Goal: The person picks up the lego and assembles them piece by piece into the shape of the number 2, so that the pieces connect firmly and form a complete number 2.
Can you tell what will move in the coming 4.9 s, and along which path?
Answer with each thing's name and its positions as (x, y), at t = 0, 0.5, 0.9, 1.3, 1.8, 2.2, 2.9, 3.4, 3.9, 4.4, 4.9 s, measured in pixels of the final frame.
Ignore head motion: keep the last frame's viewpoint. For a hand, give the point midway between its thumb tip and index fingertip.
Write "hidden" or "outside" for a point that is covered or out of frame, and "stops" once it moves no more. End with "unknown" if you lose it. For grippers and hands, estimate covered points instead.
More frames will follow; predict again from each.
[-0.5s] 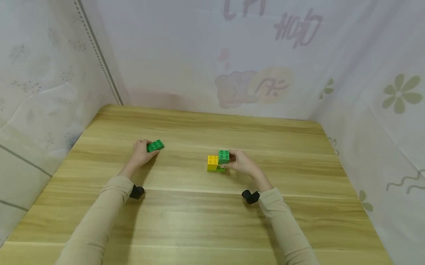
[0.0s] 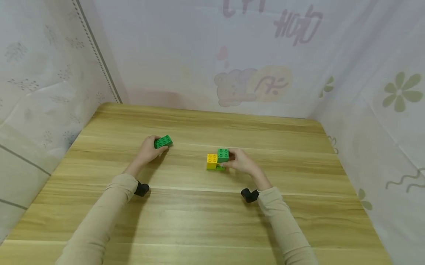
long green lego brick: (163, 142) (182, 139) (193, 137) (203, 139) (212, 142) (217, 146) (220, 147) stops
left hand: (157, 142) (177, 139) (188, 138) (199, 140) (210, 144) (215, 147) (217, 148) (217, 151) stops

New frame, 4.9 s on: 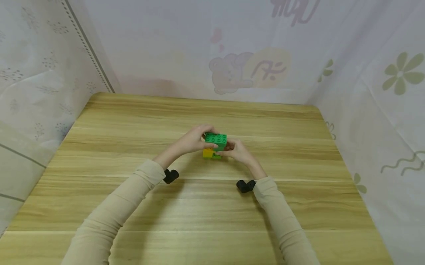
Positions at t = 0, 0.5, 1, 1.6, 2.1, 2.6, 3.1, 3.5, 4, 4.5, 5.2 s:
long green lego brick: (216, 138) (214, 138) (215, 139) (214, 139) (213, 139) (214, 139) (214, 139) (213, 137) (212, 132) (211, 125) (213, 115)
yellow and green lego assembly: (214, 151) (214, 151) (214, 151) (214, 151) (214, 151) (213, 150) (212, 151) (212, 148) (210, 144) (210, 137) (211, 129)
left hand: (212, 142) (212, 141) (212, 142) (211, 142) (209, 143) (203, 151) (202, 151) (202, 150) (201, 147) (200, 140) (200, 133)
right hand: (212, 149) (211, 149) (211, 150) (211, 151) (211, 151) (211, 151) (210, 150) (210, 148) (209, 145) (209, 138) (211, 129)

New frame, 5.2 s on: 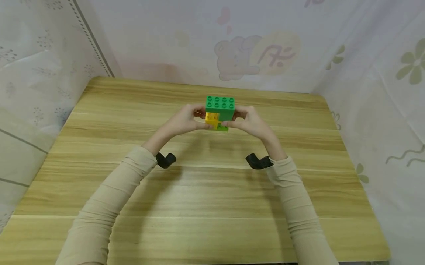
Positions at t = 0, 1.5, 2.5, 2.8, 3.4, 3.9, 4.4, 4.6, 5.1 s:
long green lego brick: (220, 104) (222, 92) (223, 85) (224, 84) (223, 86) (219, 106) (218, 118) (217, 121) (216, 127)
yellow and green lego assembly: (218, 119) (220, 113) (221, 110) (221, 110) (221, 110) (218, 124) (216, 135) (216, 137) (215, 142)
left hand: (207, 122) (208, 117) (206, 110) (207, 112) (207, 112) (206, 128) (204, 138) (204, 140) (204, 144)
right hand: (217, 119) (219, 111) (223, 110) (223, 110) (223, 111) (219, 125) (219, 137) (218, 139) (217, 143)

